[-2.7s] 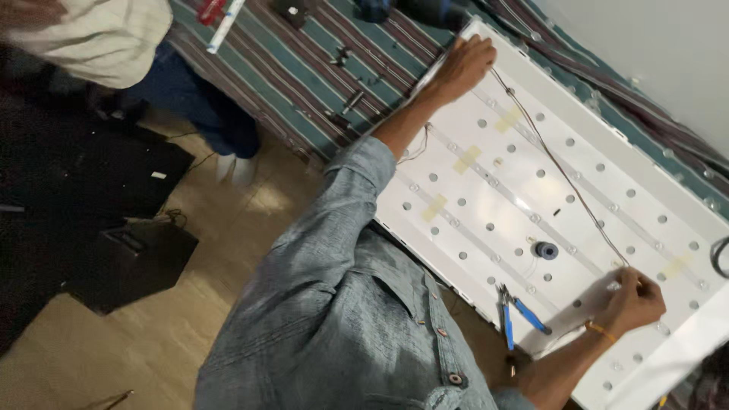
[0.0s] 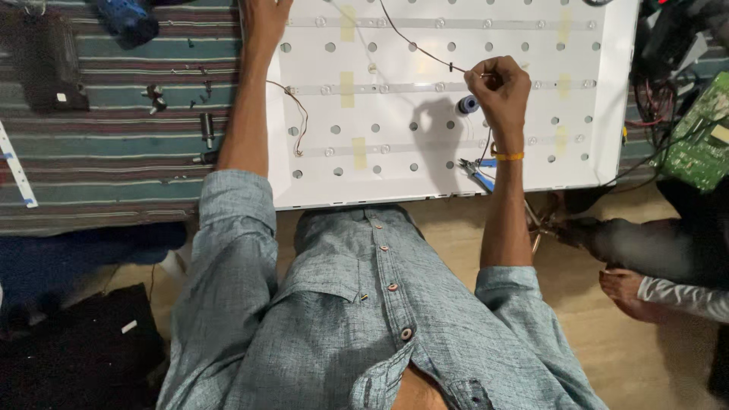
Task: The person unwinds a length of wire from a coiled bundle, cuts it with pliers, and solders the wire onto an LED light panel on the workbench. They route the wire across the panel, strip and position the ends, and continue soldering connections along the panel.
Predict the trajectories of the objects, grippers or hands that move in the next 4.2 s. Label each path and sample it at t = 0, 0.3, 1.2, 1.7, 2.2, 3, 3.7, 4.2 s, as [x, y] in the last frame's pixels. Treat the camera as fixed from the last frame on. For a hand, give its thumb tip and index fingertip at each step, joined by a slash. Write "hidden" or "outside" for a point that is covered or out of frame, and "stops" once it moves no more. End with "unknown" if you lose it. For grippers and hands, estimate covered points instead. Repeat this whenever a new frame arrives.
brown wire: [421, 50] [385, 121] [355, 230] [345, 231] [354, 232] [348, 249] stops
blue-handled cutting pliers: [478, 172] [478, 172] [453, 148] [482, 139] [442, 238] [428, 247] [423, 250] [449, 243]
right hand: [467, 71]/[476, 74] [512, 171]/[520, 173] [442, 158]/[459, 124] [468, 140]/[481, 115] [439, 241]/[443, 217] [417, 247]/[420, 230] [410, 251]/[415, 233] [435, 251]/[439, 226]

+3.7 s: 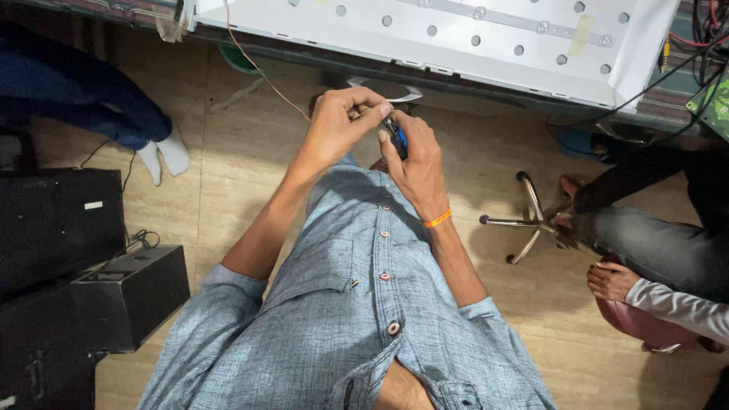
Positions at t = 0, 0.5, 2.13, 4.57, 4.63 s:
brown wire: [303, 113] [306, 102] [355, 98] [348, 130] [361, 134]
blue-handled cutting pliers: [395, 134] [427, 134] [511, 41] stops
left hand: [384, 109]/[386, 109] [387, 108]/[385, 109] [375, 111]/[404, 129] [200, 143]/[193, 130] [255, 185]/[233, 173]
right hand: [381, 136]/[392, 115] [409, 143]/[422, 118] [468, 85]/[458, 68] [346, 119]/[333, 110] [362, 126]/[350, 115]

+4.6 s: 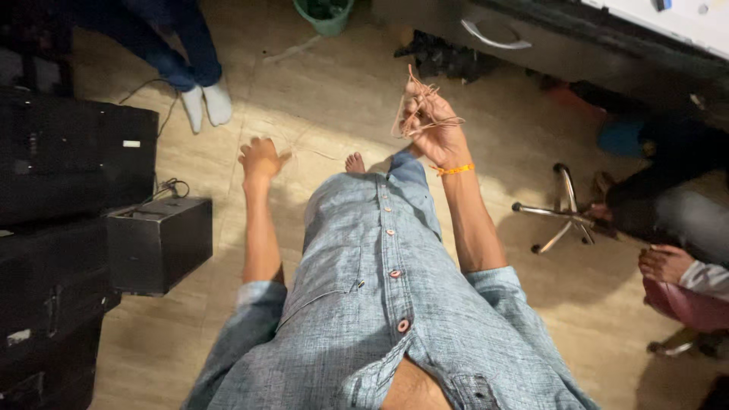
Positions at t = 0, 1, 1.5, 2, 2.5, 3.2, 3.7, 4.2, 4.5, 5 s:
brown wire: [421, 108] [376, 111] [390, 121] [386, 106] [392, 110] [380, 89] [382, 80] [330, 60] [351, 72] [293, 34]
left hand: [290, 154]/[268, 139] [372, 90]/[400, 102] [380, 95]/[417, 112] [385, 108]/[406, 96] [398, 115]/[402, 107] [388, 86]/[397, 68] [385, 65]/[398, 75] [317, 9]/[328, 38] [358, 37]/[377, 60] [246, 2]/[288, 12]
right hand: [425, 99]/[412, 87] [409, 99]/[403, 72] [403, 87]/[399, 75] [421, 92]/[413, 73] [395, 97]/[397, 77] [403, 101]/[404, 92] [391, 98]/[395, 96] [403, 111]/[404, 105] [384, 85]/[375, 70] [353, 59]/[349, 57]

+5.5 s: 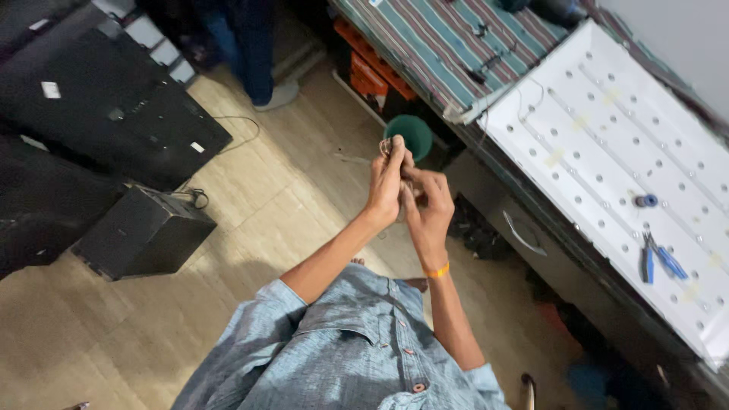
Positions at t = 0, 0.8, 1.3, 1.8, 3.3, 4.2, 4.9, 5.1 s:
brown wire: [390, 154] [409, 158] [384, 148] [414, 157] [445, 201] [460, 168] [416, 153] [445, 178]
left hand: [396, 140]/[403, 160] [426, 145]/[438, 158] [391, 129]/[403, 150] [415, 146]/[439, 154] [455, 185]/[453, 204] [466, 153]/[481, 158] [424, 124]/[439, 150] [469, 162]/[477, 182]
right hand: [405, 187]/[410, 172] [446, 184]/[440, 170] [437, 179]/[436, 174] [434, 171]/[433, 163] [444, 218]/[449, 210] [473, 178]/[470, 175] [447, 230]/[445, 228] [461, 215]/[468, 208]

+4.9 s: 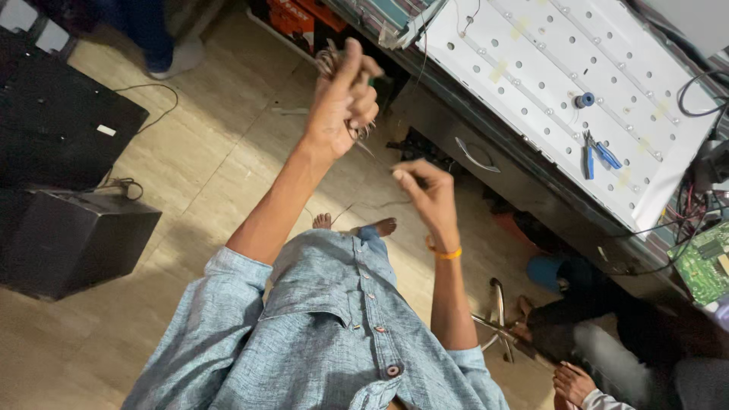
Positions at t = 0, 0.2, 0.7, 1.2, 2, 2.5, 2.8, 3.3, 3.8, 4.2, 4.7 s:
brown wire: [344, 91] [383, 115] [351, 98] [350, 91] [368, 105] [371, 111] [340, 110] [383, 134] [375, 136] [409, 145] [368, 197]
left hand: [344, 52]/[369, 82] [405, 91]/[418, 113] [354, 60]/[378, 82] [356, 58]/[366, 101] [383, 81]/[390, 118] [381, 83]/[399, 104] [311, 48]/[335, 87] [405, 118]/[409, 136] [402, 143]/[395, 144] [406, 156]/[409, 144] [399, 218]/[403, 203]
right hand: [395, 172]/[393, 170] [407, 153]/[413, 144] [413, 143]/[414, 140] [387, 143]/[394, 128] [420, 126]/[426, 119] [389, 118]/[390, 110] [384, 171]/[386, 168] [401, 155]/[412, 140] [511, 111]/[476, 102] [417, 180]/[426, 128] [405, 205]/[397, 188]

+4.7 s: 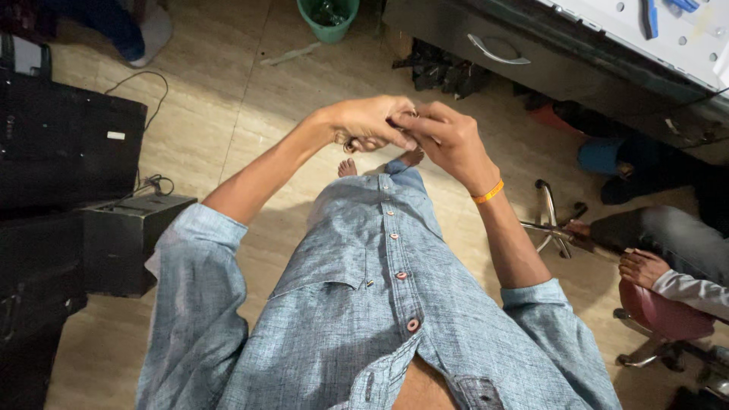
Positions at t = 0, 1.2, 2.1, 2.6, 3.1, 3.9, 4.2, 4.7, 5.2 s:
brown wire: [370, 134] [421, 110] [410, 92] [441, 98] [449, 102] [417, 93] [444, 121] [437, 64] [434, 54]
left hand: [409, 149]/[412, 130] [413, 105]/[390, 128] [395, 73]/[375, 95] [420, 89]/[404, 106] [429, 90]/[417, 117] [404, 69]/[386, 95] [426, 86]/[420, 110] [414, 52]/[419, 85] [414, 61]/[424, 69]
right hand: [412, 132]/[398, 115] [429, 112]/[430, 101] [387, 136]/[384, 137] [404, 133]/[401, 142] [417, 112]/[416, 129] [408, 139]/[408, 133] [432, 84]/[434, 107] [423, 93]/[427, 94] [430, 68]/[434, 73]

